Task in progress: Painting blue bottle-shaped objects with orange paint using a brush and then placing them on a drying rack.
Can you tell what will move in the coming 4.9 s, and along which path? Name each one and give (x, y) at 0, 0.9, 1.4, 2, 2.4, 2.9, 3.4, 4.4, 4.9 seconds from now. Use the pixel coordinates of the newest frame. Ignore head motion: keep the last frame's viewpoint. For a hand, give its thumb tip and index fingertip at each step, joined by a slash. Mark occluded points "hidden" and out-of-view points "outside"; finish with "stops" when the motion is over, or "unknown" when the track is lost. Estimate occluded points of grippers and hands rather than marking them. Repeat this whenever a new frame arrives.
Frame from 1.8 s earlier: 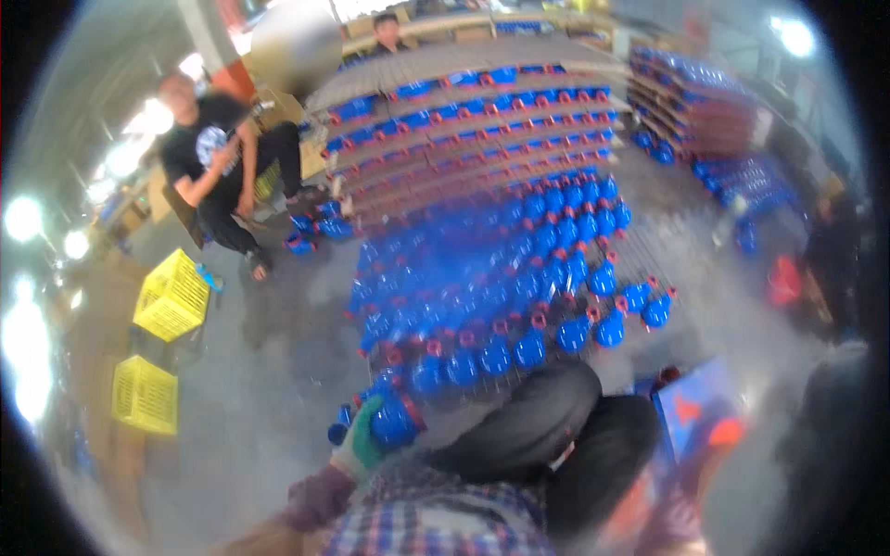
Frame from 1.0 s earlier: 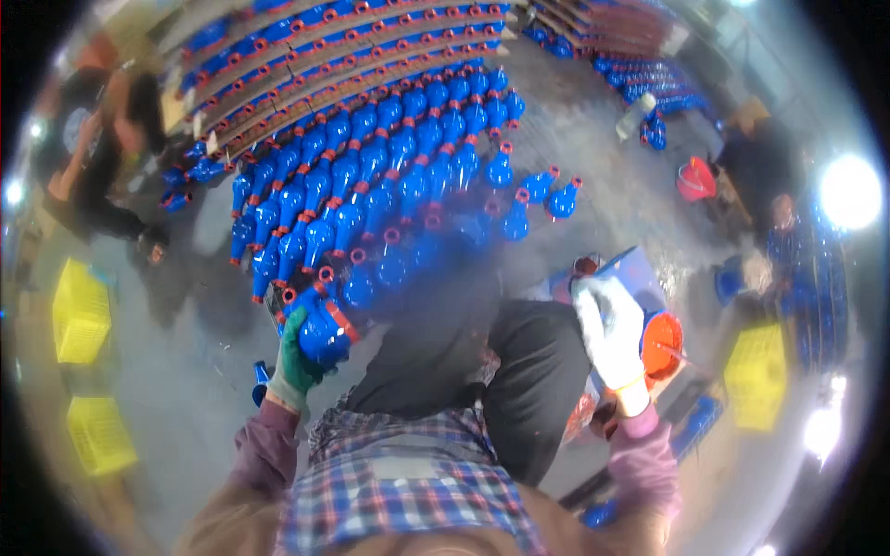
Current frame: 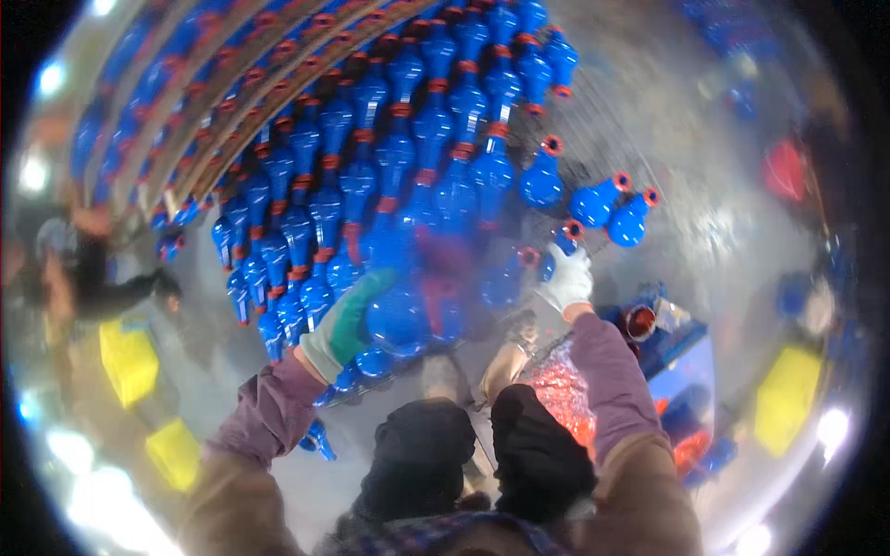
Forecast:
blue bottle-shaped casting with orange rims: (400, 309) (200, 539) hidden hidden hidden hidden hidden hidden hidden
blue bottle-shaped casting with orange rims: (559, 256) (701, 487) (805, 467) hidden hidden hidden hidden hidden hidden
left hand: (384, 287)/(392, 268) (148, 493)/(206, 473) unknown
right hand: (541, 285)/(550, 248) (691, 500)/(710, 436) (812, 456)/(809, 405) unknown

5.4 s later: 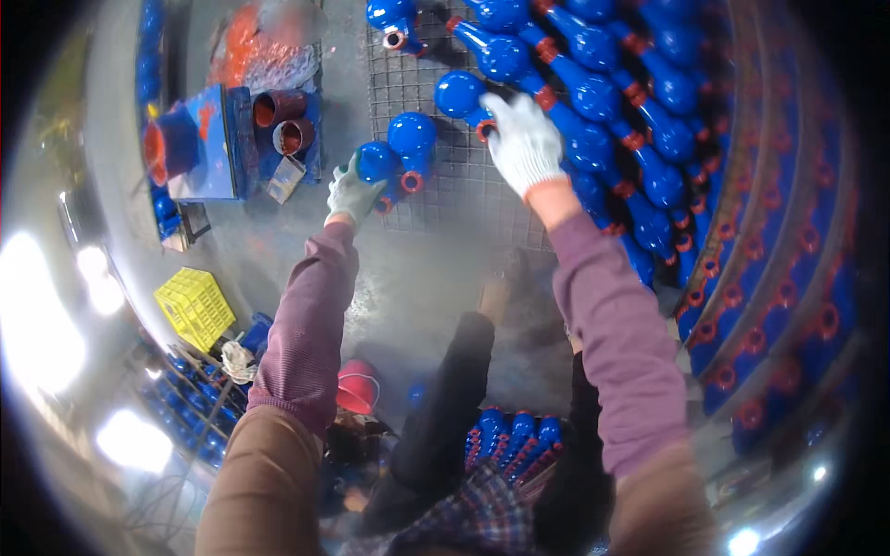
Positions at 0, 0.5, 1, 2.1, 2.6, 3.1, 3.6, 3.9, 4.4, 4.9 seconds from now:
blue bottle-shaped casting with orange rims: (375, 167) (366, 182) (339, 318) hidden hidden hidden hidden hidden hidden hidden
blue bottle-shaped casting with orange rims: (462, 99) (448, 101) (604, 394) hidden hidden hidden hidden hidden hidden hidden
left hand: (385, 186)/(356, 150) (381, 186)/(345, 154) (344, 315)/(308, 278) unknown
right hand: (495, 126)/(488, 106) (448, 121)/(442, 77) (582, 407)/(647, 285) (799, 476)/(812, 460) unknown

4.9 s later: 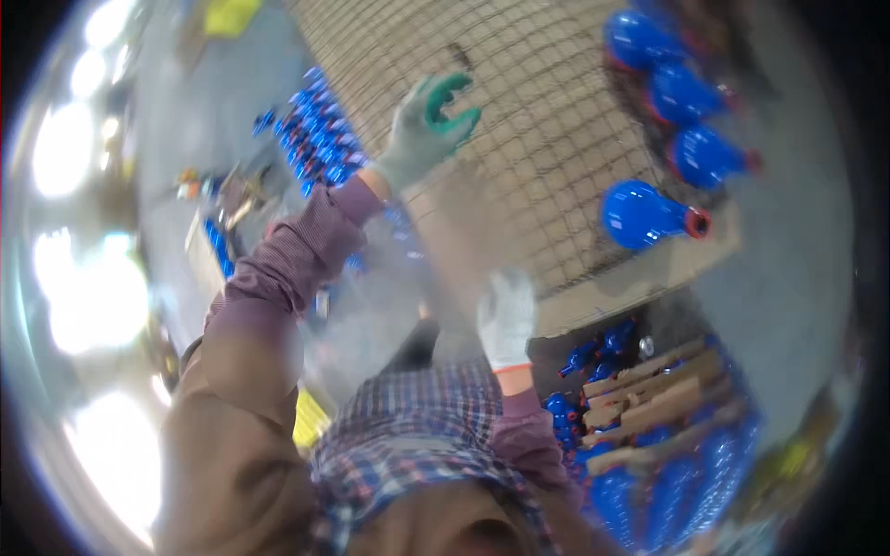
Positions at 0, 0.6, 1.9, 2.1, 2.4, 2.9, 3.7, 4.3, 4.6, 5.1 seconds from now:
blue bottle-shaped casting with orange rims: (351, 263) (351, 263) (324, 278) (352, 235) (547, 91) (579, 73) (561, 79) stops
left hand: (477, 119)/(466, 80) (352, 334)/(348, 317) (328, 298)/(325, 269) (351, 259)/(347, 213) (536, 127)/(537, 65) (571, 111)/(546, 51) (299, 353)/(297, 346) (279, 314)/(284, 306) (246, 281)/(247, 277) (227, 251)/(228, 249)
right hand: (490, 295)/(491, 275) (409, 348)/(401, 337) (416, 320)/(413, 304) (505, 264)/(511, 252) (509, 245)/(519, 231) (509, 245)/(519, 229) (484, 229)/(501, 186) (507, 259)/(534, 202) (471, 244)/(510, 216) (316, 247)/(325, 226)

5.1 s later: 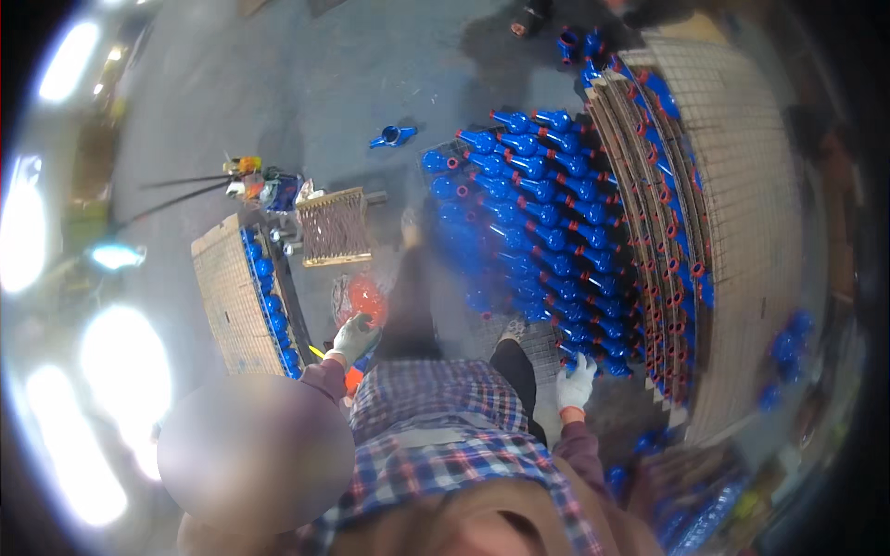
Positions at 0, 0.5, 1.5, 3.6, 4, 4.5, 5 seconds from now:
blue bottle-shaped casting with orange rims: (437, 161) (437, 161) (436, 162) (448, 28) (598, 7) (739, 92) (739, 84)
blue bottle-shaped casting with orange rims: (445, 188) (445, 188) (449, 184) (446, 219) (522, 195) (673, 132) (738, 192)
left hand: (379, 330)/(370, 320) (336, 207)/(333, 203) (412, 172)/(434, 181) (426, 53)/(455, 46) (558, 39)/(598, 31) (706, 104)/(734, 117) (671, 47)/(666, 43)
right hand: (565, 372)/(582, 353) (486, 362)/(508, 357) (421, 189)/(446, 190) (452, 263)/(463, 244) (511, 242)/(525, 239) (652, 161)/(653, 190) (713, 191)/(734, 211)

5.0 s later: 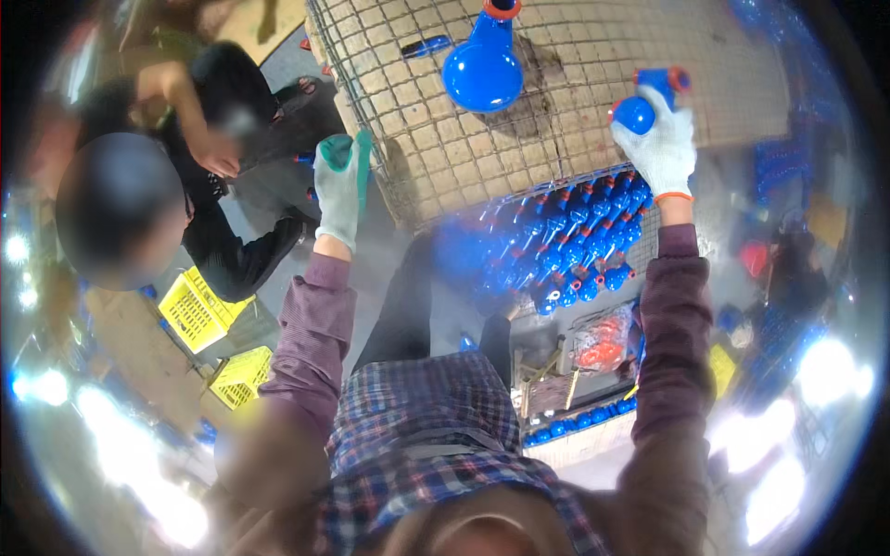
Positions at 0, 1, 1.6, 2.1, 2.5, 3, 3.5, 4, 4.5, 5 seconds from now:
blue bottle-shaped casting with orange rims: (484, 67) (484, 67) (500, 67) (466, 46) outside outside outside outside outside outside
blue bottle-shaped casting with orange rims: (644, 106) (649, 115) (649, 115) (645, 118) (647, 123) (657, 124) (651, 124) (644, 112) outside outside
left hand: (364, 137)/(354, 139) (401, 150)/(396, 154) (519, 106)/(453, 39) (507, 94)/(445, 40) outside outside outside outside outside outside
right hand: (622, 127)/(644, 92) (623, 140)/(647, 100) (621, 145)/(644, 103) (623, 146)/(646, 105) (625, 151)/(649, 108) (628, 154)/(655, 109) (628, 156)/(654, 111) (616, 129)/(647, 94) outside outside

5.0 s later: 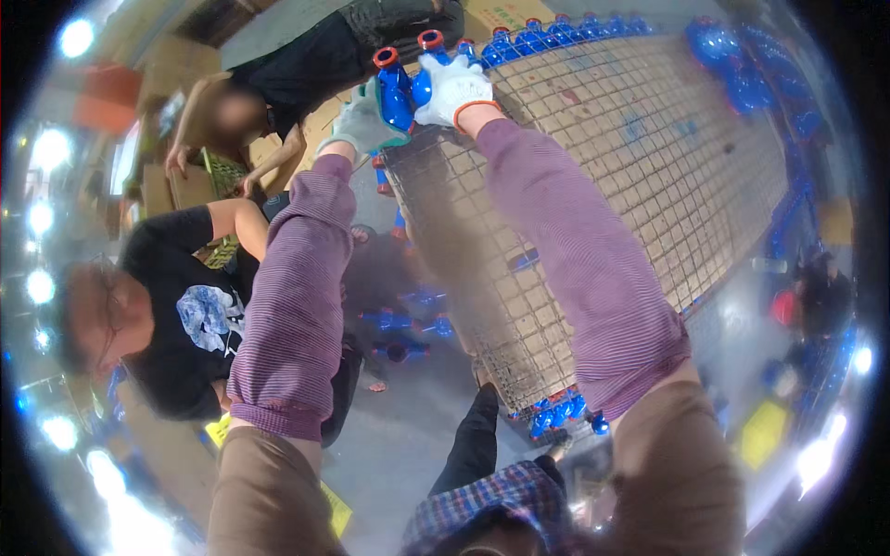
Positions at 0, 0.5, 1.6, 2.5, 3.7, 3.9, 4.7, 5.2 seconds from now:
blue bottle-shaped casting with orange rims: hidden hidden (593, 421) (604, 464) (482, 66) (476, 64) stops
blue bottle-shaped casting with orange rims: hidden hidden (615, 411) (606, 422) (673, 243) (674, 242) (606, 97) (513, 53)
left hand: (407, 139)/(377, 78) (464, 238)/(441, 194) (593, 436)/(597, 418) (605, 480)/(602, 450) (493, 82)/(486, 41) (491, 79)/(484, 39) (564, 202)/(560, 156) (564, 206)/(554, 161)
right hand: (423, 117)/(426, 67) (550, 401)/(557, 384) (612, 423)/(612, 409) (599, 433)/(605, 419) (660, 278)/(670, 234) (664, 276)/(675, 234) (601, 132)/(599, 83) (505, 73)/(493, 33)

